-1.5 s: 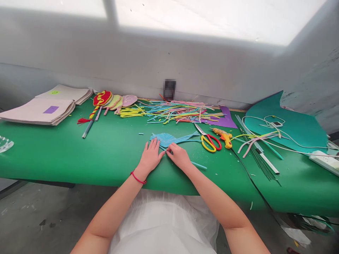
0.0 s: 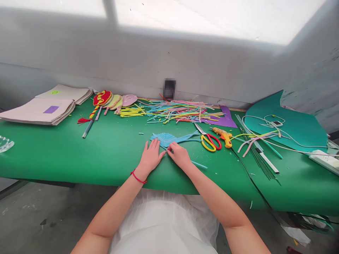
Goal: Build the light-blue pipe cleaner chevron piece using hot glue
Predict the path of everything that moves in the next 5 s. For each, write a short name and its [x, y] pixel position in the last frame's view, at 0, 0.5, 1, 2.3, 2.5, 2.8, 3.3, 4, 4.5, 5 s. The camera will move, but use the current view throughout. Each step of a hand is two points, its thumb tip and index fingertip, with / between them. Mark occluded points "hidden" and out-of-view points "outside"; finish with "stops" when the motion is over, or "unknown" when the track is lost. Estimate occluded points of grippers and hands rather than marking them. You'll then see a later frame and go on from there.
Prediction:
single light-blue pipe cleaner: [193, 162] [195, 164] [193, 157] [176, 145] [178, 145] [178, 144] [179, 143] stops
right hand: [168, 150]/[169, 152] [169, 149]/[168, 150] [169, 148]/[167, 149] [178, 144]/[176, 146] [182, 144]/[179, 146] [181, 142]/[178, 143] [183, 141]/[182, 142] [184, 139]/[183, 139] [186, 137]/[184, 138] [224, 138]/[228, 141]

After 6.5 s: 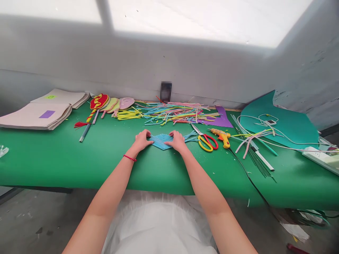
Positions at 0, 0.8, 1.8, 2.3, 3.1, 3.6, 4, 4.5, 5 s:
light-blue pipe cleaner chevron piece: [162, 140] [172, 141] [172, 141] [172, 141] [169, 141] [172, 132] [179, 134] [180, 132] [170, 123]
orange hot glue gun: [222, 136] [222, 136] [223, 135] [231, 125] [192, 127] [194, 126] [195, 126] [198, 125] [198, 124]
left hand: [153, 142]/[151, 135] [156, 136]/[158, 131] [170, 149]/[171, 139] [169, 148]/[171, 139] [161, 140]/[161, 136] [165, 129]/[162, 127] [171, 131]/[167, 133] [173, 137]/[178, 138] [162, 125]/[168, 125]
right hand: [165, 143]/[169, 136] [178, 133]/[178, 132] [221, 135]/[225, 139] [229, 129]/[231, 131] [188, 134]/[189, 133] [188, 128]/[188, 132] [183, 131]/[189, 134] [186, 129]/[191, 133] [187, 131]/[194, 129]

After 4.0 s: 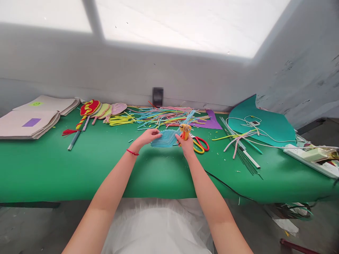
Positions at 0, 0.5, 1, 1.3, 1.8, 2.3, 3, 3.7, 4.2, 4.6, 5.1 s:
light-blue pipe cleaner chevron piece: [167, 138] [168, 137] [159, 128] [154, 127] [155, 128] stops
orange hot glue gun: [185, 130] [187, 129] [188, 128] [178, 132] [172, 134] [172, 134] [174, 133] [176, 132] [179, 131] [179, 130] [181, 130]
left hand: [163, 136]/[160, 138] [165, 142]/[170, 142] [155, 130]/[160, 129] [151, 130]/[155, 130] [153, 130]/[157, 129] stops
right hand: [175, 135]/[180, 137] [177, 133]/[183, 136] [178, 135]/[185, 132] [172, 140]/[177, 134] [169, 143]/[172, 135] [170, 142]/[173, 135] [172, 141]/[175, 135] [174, 140]/[178, 135] [176, 139]/[179, 134] [176, 139]/[180, 135] [178, 138]/[182, 134]

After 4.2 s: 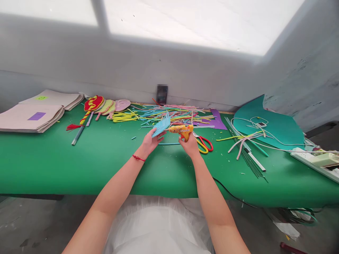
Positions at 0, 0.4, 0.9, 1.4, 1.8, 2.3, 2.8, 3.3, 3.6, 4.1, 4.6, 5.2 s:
left hand: [157, 129]/[161, 127] [157, 129]/[161, 127] [157, 129]/[162, 127] [158, 129]/[163, 127] [155, 130]/[160, 128] [150, 133]/[156, 131] stops

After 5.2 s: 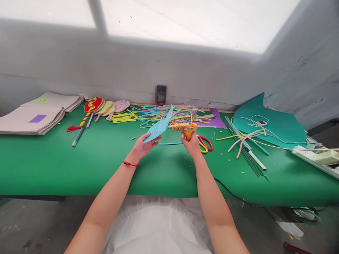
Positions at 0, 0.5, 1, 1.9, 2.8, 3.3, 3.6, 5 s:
orange hot glue gun: [186, 128] [187, 128] [188, 127] [190, 126] [191, 126] [192, 126] [192, 126] [220, 142]
right hand: [182, 136]/[185, 132] [183, 136]/[186, 131] [183, 136]/[187, 132] [185, 135]/[188, 131] [186, 135]/[189, 131] [188, 134]/[191, 130] [188, 134]/[192, 130] [220, 142]/[226, 148]

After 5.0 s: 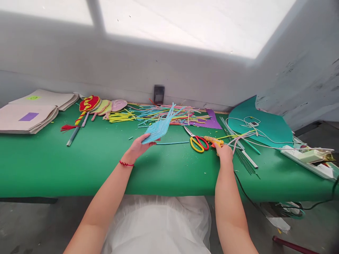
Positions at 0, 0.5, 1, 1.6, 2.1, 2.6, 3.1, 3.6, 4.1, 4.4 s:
light-blue pipe cleaner chevron piece: [158, 129] [152, 123] [155, 125] [161, 142] [156, 143] [160, 143] [162, 143] stops
single light-blue pipe cleaner: [169, 143] [165, 144] [166, 152] [169, 155] [166, 150] [166, 149] [167, 147] [168, 147] stops
left hand: [150, 133]/[157, 133] [144, 129]/[148, 130] [151, 129]/[153, 129] [157, 144]/[158, 140] [147, 138]/[148, 137] [154, 148]/[155, 146] [157, 152]/[158, 149] stops
right hand: [215, 142]/[221, 147] [169, 146]/[164, 143] [172, 150]/[170, 152] [174, 152]/[170, 154] [172, 147]/[168, 149] [173, 146]/[169, 148] [172, 146]/[169, 147] [172, 145]/[168, 147] [172, 144]/[169, 145] [173, 142]/[171, 141]

